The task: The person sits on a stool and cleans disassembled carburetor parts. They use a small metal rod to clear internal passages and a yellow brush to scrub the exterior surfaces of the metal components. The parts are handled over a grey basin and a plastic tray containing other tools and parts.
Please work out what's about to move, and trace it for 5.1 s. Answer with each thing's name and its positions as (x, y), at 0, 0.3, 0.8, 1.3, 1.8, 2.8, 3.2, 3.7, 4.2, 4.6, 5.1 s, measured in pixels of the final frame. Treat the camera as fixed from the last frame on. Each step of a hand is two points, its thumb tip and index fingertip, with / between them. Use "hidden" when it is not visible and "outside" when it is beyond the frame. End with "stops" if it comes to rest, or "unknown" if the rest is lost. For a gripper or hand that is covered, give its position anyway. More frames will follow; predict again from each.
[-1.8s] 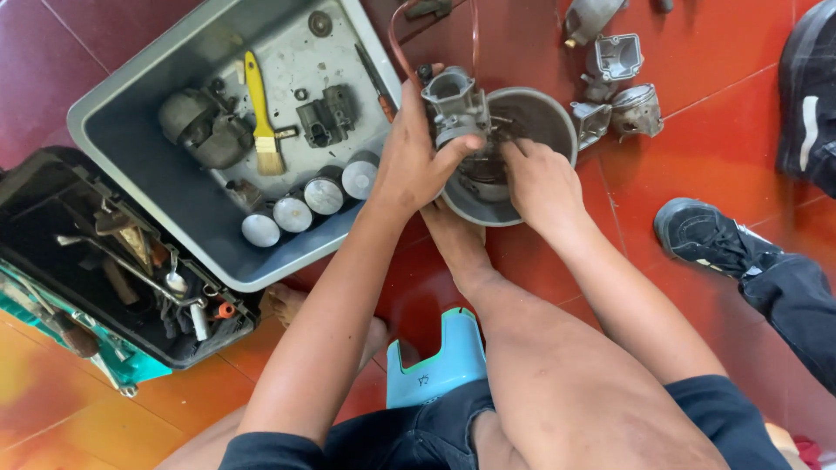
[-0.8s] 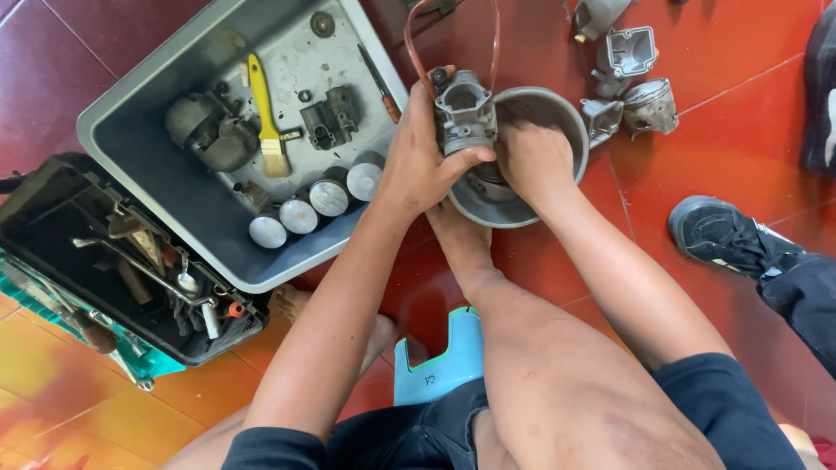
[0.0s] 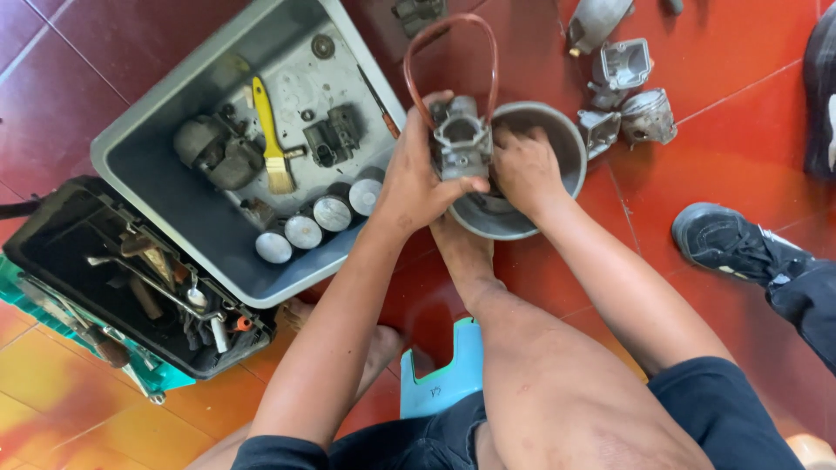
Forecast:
carburetor body with red hose: (462, 144) (467, 155) (473, 166) (470, 169) (475, 207) (383, 209) (293, 171) (391, 194) (431, 191) (454, 194) (455, 194)
thin brass rod: hidden hidden hidden (529, 186) (546, 190) (510, 181) (492, 174) (522, 196) (482, 260) (462, 231) (463, 235)
left hand: (492, 190)/(446, 92) (495, 214)/(452, 112) (495, 210)/(464, 127) (496, 226)/(459, 132) (423, 193)/(501, 178) (409, 239)/(359, 163) (271, 192)/(283, 142) (317, 179)/(427, 162) (352, 173)/(468, 164) (373, 175)/(486, 169) (382, 177)/(494, 173)
right hand: (490, 158)/(491, 154) (497, 160)/(498, 155) (484, 155)/(493, 136) (534, 196)/(530, 150) (558, 194)/(550, 172) (519, 191)/(522, 179) (502, 184)/(503, 177) (533, 199)/(540, 189) (492, 288)/(505, 266) (476, 243)/(476, 236) (468, 244)/(475, 231)

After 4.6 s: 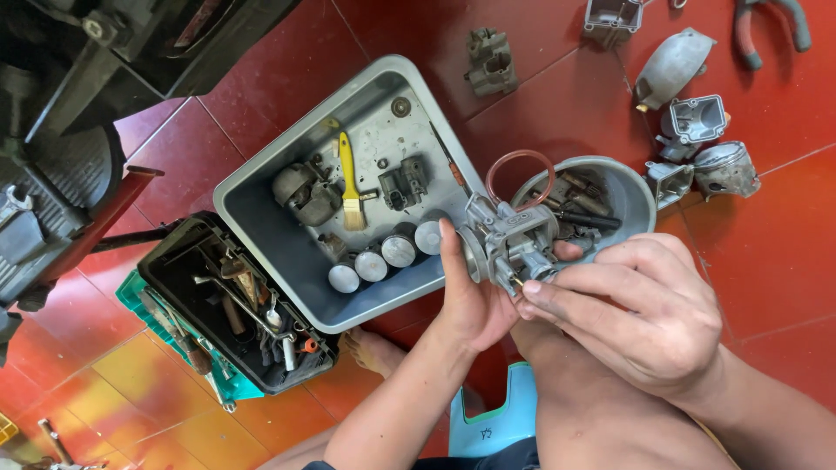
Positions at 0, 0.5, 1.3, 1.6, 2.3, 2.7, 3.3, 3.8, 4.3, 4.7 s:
carburetor body with red hose: (512, 243) (513, 242) (500, 241) (488, 239) (471, 235) (493, 216) (494, 170) (475, 154) stops
round grey basin: (585, 219) (585, 219) (585, 219) (585, 219) (585, 219) (578, 220) (564, 179) (568, 123) stops
left hand: (438, 222)/(545, 220) (446, 225)/(552, 224) (436, 241)/(539, 222) (427, 235)/(536, 224) (413, 224)/(498, 202) (436, 207)/(511, 181) (448, 160)/(508, 132) (419, 145)/(498, 121) (421, 142)/(499, 123) (422, 135)/(509, 122)
right hand: (533, 295)/(533, 288) (525, 295)/(532, 283) (519, 303)/(546, 295) (533, 304)/(555, 287) (567, 201)/(569, 198) (551, 222)/(560, 207) (544, 166)/(541, 172) (551, 121)/(535, 118) (549, 115)/(542, 120) (558, 118)/(550, 114)

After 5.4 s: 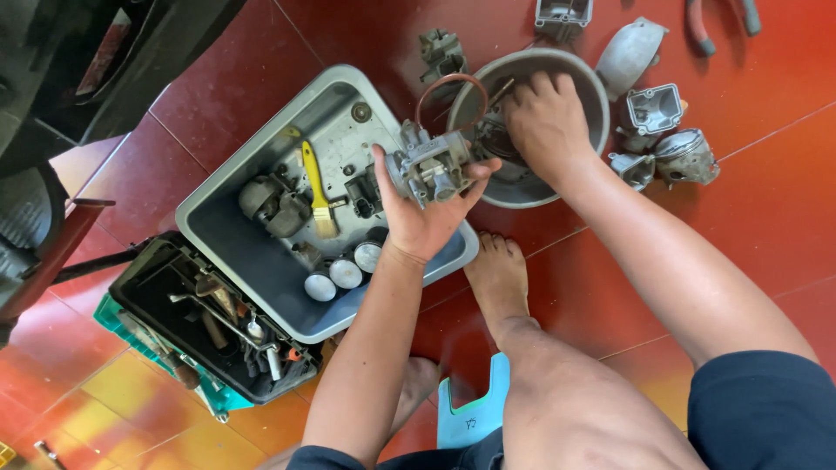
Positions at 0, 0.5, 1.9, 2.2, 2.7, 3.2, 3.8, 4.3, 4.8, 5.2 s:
carburetor body with red hose: (432, 166) (442, 158) (494, 190) (504, 198) (472, 200) (492, 184) (532, 193) (521, 196) (522, 205) (522, 204)
small brass screw: hidden (513, 153) (543, 197) (552, 194) (531, 209) (581, 181) (581, 172) (574, 178) (549, 202) (547, 198)
left hand: (371, 146)/(466, 144) (382, 138)/(483, 143) (506, 233)/(487, 143) (529, 244)/(495, 155) (423, 175)/(508, 170) (507, 218)/(494, 131) (563, 223)/(520, 146) (545, 216)/(513, 160) stops
right hand: (521, 103)/(520, 111) (519, 169)/(524, 151) (562, 198)/(561, 200) (571, 197)/(570, 195) (543, 217)/(553, 213) (591, 188)/(601, 183) (594, 177)/(601, 168) (585, 185)/(597, 173) (554, 208)/(558, 201) (556, 205)/(552, 185)

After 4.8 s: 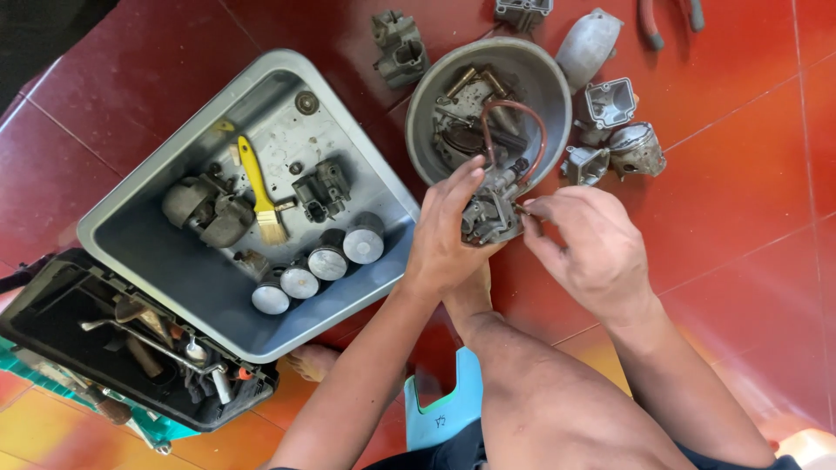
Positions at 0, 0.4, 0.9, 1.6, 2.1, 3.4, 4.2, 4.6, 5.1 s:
carburetor body with red hose: (491, 209) (491, 209) (488, 210) (485, 211) (488, 212) (501, 228) (486, 213) (440, 202) (426, 190)
round grey basin: (489, 117) (489, 117) (489, 117) (489, 117) (489, 117) (489, 117) (489, 117) (489, 117) (494, 146)
small brass screw: (520, 208) (519, 204) (511, 207) (508, 207) (510, 208) (524, 229) (509, 213) hidden hidden
left hand: (516, 226)/(482, 166) (518, 224)/(482, 167) (517, 225)/(482, 170) (512, 225)/(479, 174) (507, 226)/(480, 186) (511, 256)/(513, 202) (508, 232)/(484, 185) (475, 212)/(395, 176) (459, 205)/(372, 171)
right hand: (525, 213)/(530, 206) (528, 210)/(524, 191) (515, 216)/(525, 209) (515, 218)/(521, 212) (535, 210)/(519, 210) (526, 237)/(538, 227) (513, 218)/(524, 211) (522, 127)/(521, 121) (486, 163)/(494, 141)

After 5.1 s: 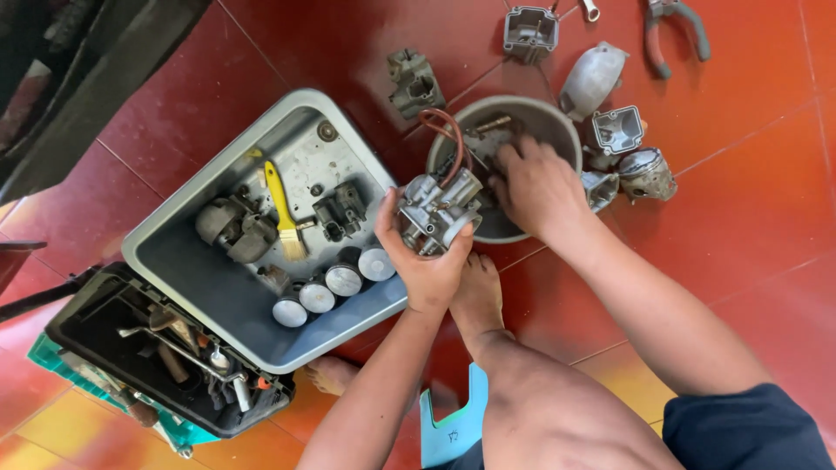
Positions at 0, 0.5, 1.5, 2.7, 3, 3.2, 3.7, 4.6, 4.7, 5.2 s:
carburetor body with red hose: (438, 211) (441, 211) (436, 198) (431, 202) (429, 203) (436, 205) (492, 183) (523, 157) stops
round grey basin: (504, 168) (506, 188) (512, 185) stops
metal housing with round plate and spring: (469, 164) (469, 164) (469, 164) (485, 199) (525, 184) (550, 193) (614, 218) (379, 284) (293, 377) outside
left hand: (468, 226)/(387, 194) (469, 228)/(390, 189) (456, 233)/(397, 181) (447, 230)/(389, 179) (438, 232)/(384, 181) (463, 232)/(398, 180) (530, 259)/(528, 200) (381, 298)/(382, 267) (299, 388)/(302, 329) outside
right hand: (497, 183)/(505, 163) (495, 205)/(501, 168) (556, 175)/(552, 141) (471, 220)/(482, 176) (550, 176)/(514, 157) (589, 175)/(531, 159) (656, 199)/(579, 183) (451, 274)/(437, 282) (379, 380)/(360, 351) outside

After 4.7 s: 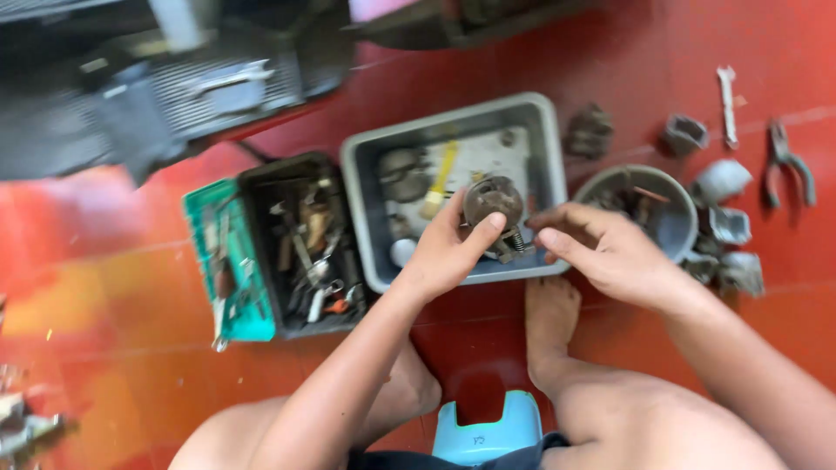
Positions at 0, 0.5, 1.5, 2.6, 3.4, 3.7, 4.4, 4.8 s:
metal housing with round plate and spring: (494, 211) (280, 327) outside outside outside outside outside outside
left hand: (501, 214)/(494, 201) (336, 279)/(342, 247) outside/(350, 325) (241, 350)/(318, 303) (234, 361)/(311, 320) (236, 353)/(307, 316) (241, 329)/(305, 298) (34, 346)/(103, 272)
right hand: (545, 236)/(529, 225) (363, 316)/(363, 259) (372, 406)/(360, 347) (365, 408)/(311, 337) (341, 380)/(319, 336) (339, 387)/(322, 342) (350, 377)/(325, 316) (398, 261)/(418, 217)

